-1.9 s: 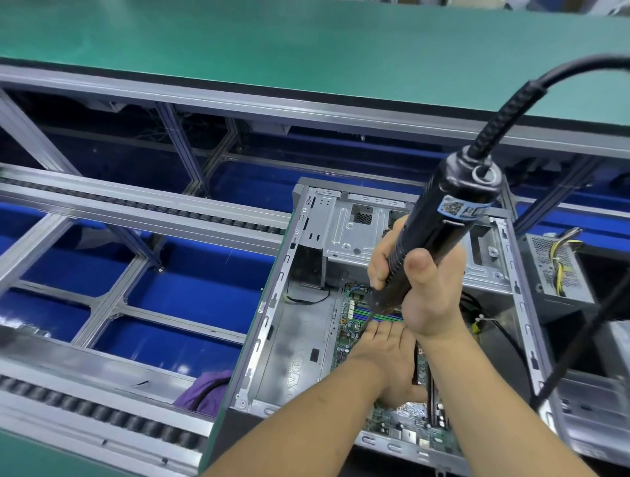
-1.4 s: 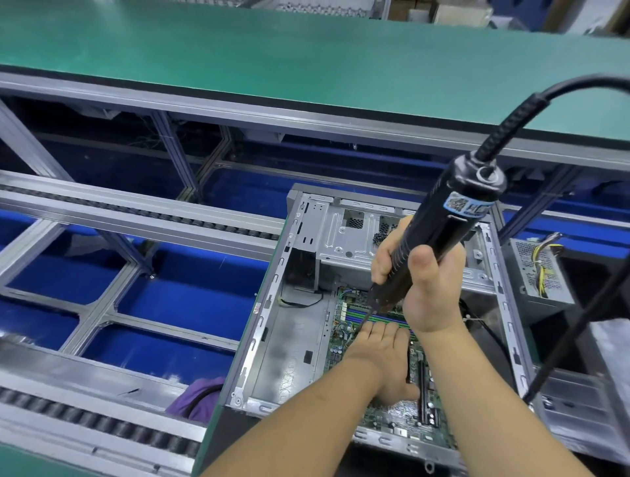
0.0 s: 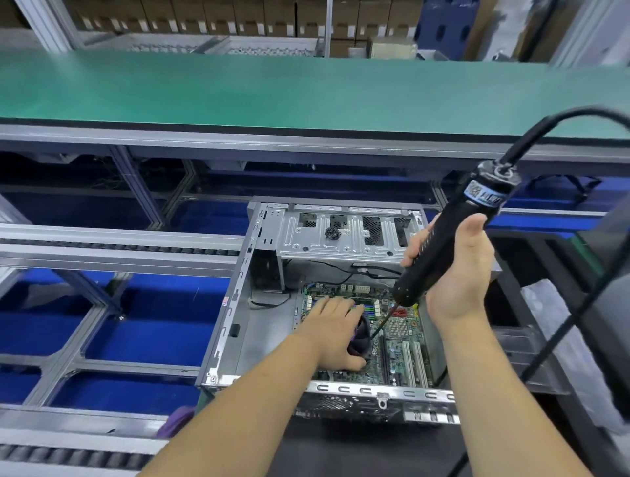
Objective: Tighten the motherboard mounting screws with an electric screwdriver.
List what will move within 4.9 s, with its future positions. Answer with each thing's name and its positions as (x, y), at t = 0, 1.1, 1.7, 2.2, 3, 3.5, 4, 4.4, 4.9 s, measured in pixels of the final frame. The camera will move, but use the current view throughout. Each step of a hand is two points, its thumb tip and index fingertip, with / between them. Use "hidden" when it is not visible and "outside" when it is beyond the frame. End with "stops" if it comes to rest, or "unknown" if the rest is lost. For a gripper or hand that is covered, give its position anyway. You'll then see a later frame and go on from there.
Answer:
black corded electric screwdriver: (453, 234) (467, 223) (474, 214) (460, 226) (429, 232) (428, 227) (422, 228) (427, 227) (428, 227)
right hand: (476, 211)/(430, 231) (510, 176)/(485, 189) (515, 177)/(492, 179) (472, 195)/(454, 209) (382, 236)/(396, 242) (394, 221)/(403, 227) (388, 219)/(402, 234) (393, 217)/(407, 228) (389, 217)/(409, 222)

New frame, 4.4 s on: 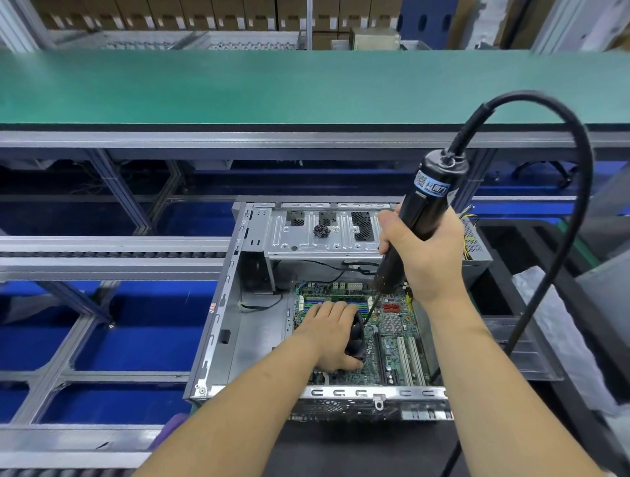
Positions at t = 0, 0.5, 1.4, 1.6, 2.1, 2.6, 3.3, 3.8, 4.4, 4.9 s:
black corded electric screwdriver: (417, 221) (418, 221) (411, 222) (418, 222) (423, 221) (427, 219) (415, 224) (418, 221) (426, 220) (445, 185)
left hand: (364, 363)/(356, 303) (364, 363)/(356, 303) (363, 363)/(355, 303) (363, 363)/(355, 304) (363, 363)/(355, 305) (363, 362)/(355, 305) (362, 364)/(355, 305) (362, 364)/(355, 305) (363, 363)/(355, 304) (395, 363)/(381, 301)
right hand: (381, 212)/(397, 223) (378, 213)/(399, 216) (371, 210)/(389, 223) (379, 203)/(410, 198) (390, 210)/(407, 222) (396, 206)/(410, 218) (382, 214)/(392, 232) (383, 209)/(401, 223) (382, 204)/(408, 207) (409, 155)/(441, 159)

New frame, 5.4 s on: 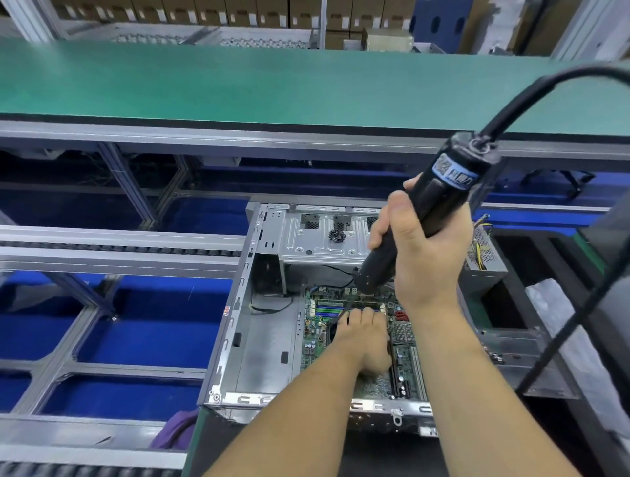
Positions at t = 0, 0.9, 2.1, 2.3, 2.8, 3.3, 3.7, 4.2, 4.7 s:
black corded electric screwdriver: (426, 211) (376, 214) (360, 214) (358, 214) (375, 227) (368, 216) (364, 215) (364, 215) (357, 212)
left hand: (384, 353)/(376, 318) (371, 352)/(380, 324) (379, 354)/(379, 322) (377, 353)/(378, 323) (375, 350)/(381, 330) (376, 352)/(382, 325) (381, 350)/(373, 310) (364, 333)/(367, 328) (362, 343)/(353, 338)
right hand: (390, 190)/(409, 194) (344, 198)/(364, 204) (331, 197)/(344, 209) (330, 196)/(342, 209) (351, 217)/(343, 225) (342, 204)/(346, 213) (336, 207)/(341, 216) (334, 202)/(335, 218) (328, 200)/(330, 218)

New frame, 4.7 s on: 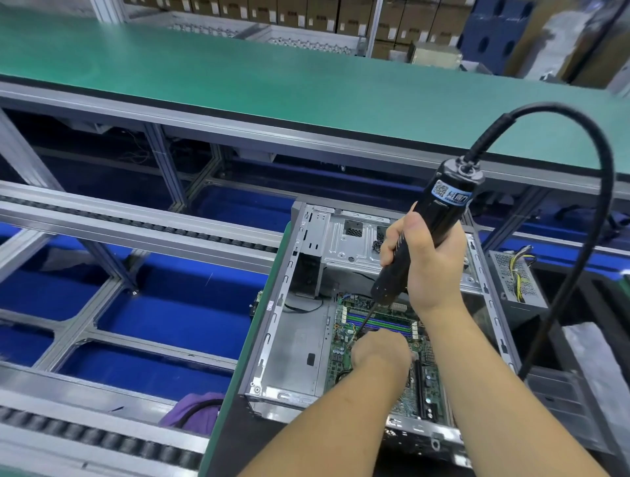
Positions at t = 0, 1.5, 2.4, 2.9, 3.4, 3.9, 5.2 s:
black corded electric screwdriver: (426, 229) (423, 236) (415, 239) (421, 238) (438, 247) (449, 249) (541, 269)
left hand: (394, 359)/(384, 352) (401, 367)/(387, 364) (392, 359)/(387, 364) (393, 363)/(385, 366) (397, 363)/(389, 365) (401, 364)/(388, 366) (411, 319)/(392, 335)
right hand: (402, 214)/(392, 230) (396, 226)/(388, 237) (387, 231)/(381, 241) (401, 224)/(392, 240) (414, 236)/(399, 247) (428, 234)/(414, 248) (520, 250)/(497, 261)

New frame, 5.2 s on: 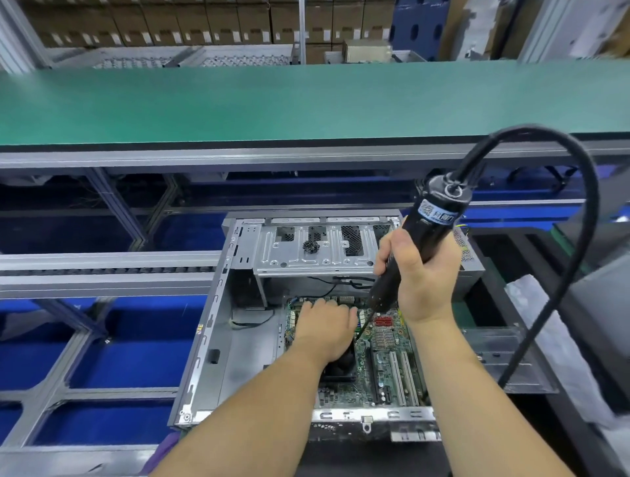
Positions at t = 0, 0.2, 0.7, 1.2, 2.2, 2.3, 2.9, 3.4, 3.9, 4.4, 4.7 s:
black corded electric screwdriver: (418, 242) (412, 236) (401, 227) (421, 230) (399, 231) (399, 230) (454, 228) (447, 207) (333, 224) (323, 226) (320, 227)
left hand: (351, 310)/(340, 329) (342, 313)/(332, 335) (343, 315)/(334, 332) (342, 315)/(333, 335) (344, 316)/(334, 334) (344, 316)/(333, 335) (341, 310)/(334, 332) (374, 348)/(363, 322) (376, 373)/(362, 320) (378, 370)/(366, 320) (369, 373)/(365, 323)
right hand: (391, 229)/(388, 241) (383, 226)/(379, 246) (370, 223)/(377, 243) (390, 226)/(389, 239) (367, 228)/(367, 248) (364, 221)/(367, 244) (424, 212)/(424, 231) (416, 183)/(412, 211) (305, 212)/(308, 228) (300, 213)/(303, 227) (297, 217)/(299, 230)

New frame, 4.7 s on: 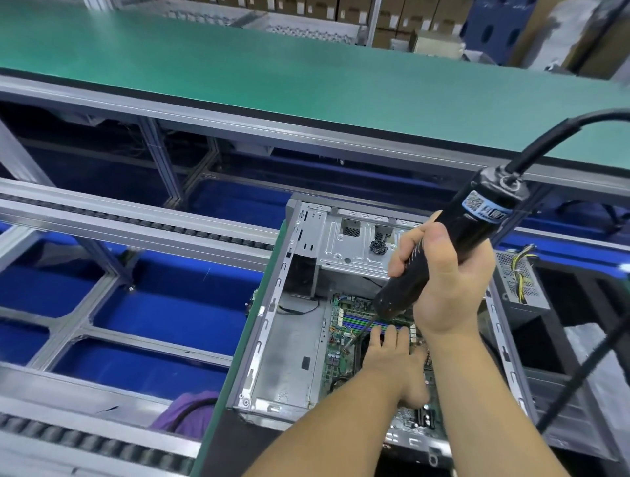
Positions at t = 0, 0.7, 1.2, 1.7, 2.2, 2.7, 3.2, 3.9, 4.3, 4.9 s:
black corded electric screwdriver: (450, 240) (524, 242) (485, 276) (473, 279) (424, 272) (435, 269) (442, 269) (418, 272) (438, 276) (420, 278)
left hand: (417, 393)/(417, 338) (346, 349)/(331, 356) (351, 399)/(342, 394) (337, 413)/(322, 395) (344, 422)/(320, 403) (346, 368)/(352, 354) (367, 340)/(348, 329) (361, 338)/(352, 332) (379, 350)/(352, 348) (367, 343)/(358, 339)
right hand: (423, 223)/(422, 238) (509, 215)/(490, 234) (462, 254)/(450, 263) (448, 258)/(440, 268) (386, 270)/(384, 281) (405, 259)/(387, 272) (413, 261)/(392, 272) (378, 273)/(378, 277) (409, 270)/(387, 284) (377, 280)/(377, 286)

